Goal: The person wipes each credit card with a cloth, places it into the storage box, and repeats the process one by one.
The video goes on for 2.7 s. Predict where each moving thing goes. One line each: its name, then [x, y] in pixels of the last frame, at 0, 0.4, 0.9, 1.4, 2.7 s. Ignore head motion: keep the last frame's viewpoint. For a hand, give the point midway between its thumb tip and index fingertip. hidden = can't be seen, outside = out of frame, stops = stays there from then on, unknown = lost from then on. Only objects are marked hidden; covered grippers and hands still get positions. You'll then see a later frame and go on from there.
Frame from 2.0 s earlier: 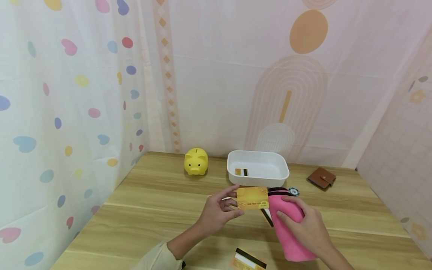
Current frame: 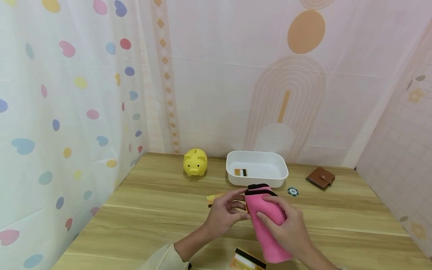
pink cloth with black trim: [267, 223] [267, 221] [271, 218] [278, 214] [290, 217]
gold credit card: [246, 205] [247, 204] [250, 203] [255, 202] [252, 178]
left hand: [239, 201] [240, 201] [241, 204] [240, 204] [237, 177]
right hand: [248, 205] [249, 204] [253, 200] [260, 196] [272, 198]

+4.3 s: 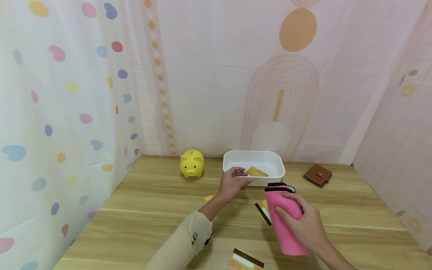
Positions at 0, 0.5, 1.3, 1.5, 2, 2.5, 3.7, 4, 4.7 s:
pink cloth with black trim: [286, 218] [286, 219] [283, 219] [282, 219] [281, 220] [281, 220] [280, 221] [280, 222] [277, 223]
gold credit card: [209, 198] [209, 198] [209, 198] [209, 198] [215, 200] [216, 202] [218, 206] [220, 208] [226, 209]
left hand: [239, 175] [231, 180] [206, 193] [202, 195] [199, 201] [200, 204] [203, 206] [205, 206] [211, 205]
right hand: [267, 200] [266, 201] [264, 201] [262, 202] [261, 202] [262, 202] [260, 203] stops

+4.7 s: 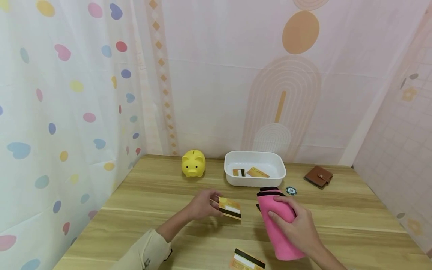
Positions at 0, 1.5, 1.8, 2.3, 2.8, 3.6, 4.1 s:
pink cloth with black trim: [279, 224] [268, 228] [266, 228] [265, 225] [268, 223] [280, 217] [282, 215]
gold credit card: [229, 208] [244, 210] [243, 209] [245, 208] [247, 206] [252, 202] [251, 202]
left hand: [213, 205] [239, 208] [241, 209] [240, 205] [240, 204] [236, 203] [233, 202]
right hand: [260, 204] [247, 208] [245, 211] [246, 209] [251, 205] [261, 199] [263, 198]

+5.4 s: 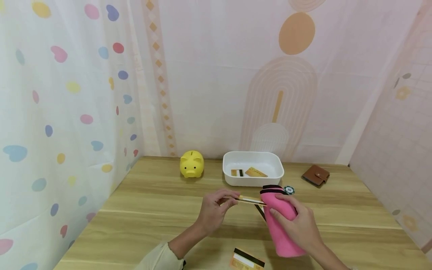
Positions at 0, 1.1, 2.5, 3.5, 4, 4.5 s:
pink cloth with black trim: [281, 221] [286, 220] [286, 219] [268, 226] [267, 225] [269, 219]
gold credit card: [251, 201] [251, 206] [252, 205] [247, 210] [246, 208] [248, 205]
left hand: [229, 199] [228, 198] [232, 203] [239, 204] stops
right hand: [261, 202] [265, 201] [265, 200] [248, 206] [248, 205] [252, 201]

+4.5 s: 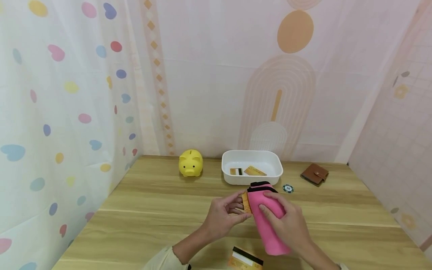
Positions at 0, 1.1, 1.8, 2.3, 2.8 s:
pink cloth with black trim: [268, 218] [276, 212] [282, 214] stops
gold credit card: [247, 203] [251, 199] [236, 176] [233, 172] [232, 174]
left hand: [239, 202] [235, 198] [222, 176] [220, 172] [221, 172]
right hand: [250, 199] [258, 193] [263, 194] stops

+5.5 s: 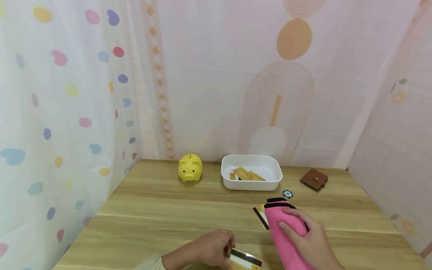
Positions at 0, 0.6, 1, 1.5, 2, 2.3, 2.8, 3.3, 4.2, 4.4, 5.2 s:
pink cloth with black trim: [288, 236] [287, 236] [283, 237] [283, 236] [280, 238] [279, 236] [273, 230] [266, 229] [265, 227] stops
gold credit card: [245, 260] [245, 260] [242, 249] [243, 243] [242, 240] [243, 231] [245, 217] stops
left hand: [222, 257] [223, 252] [225, 242] [224, 238] [223, 236] [225, 228] [230, 215] [236, 211] [239, 210] [239, 210] [240, 214]
right hand: [269, 214] [268, 213] [265, 213] [264, 213] [260, 214] [259, 213] [254, 208] [246, 208] [247, 207] stops

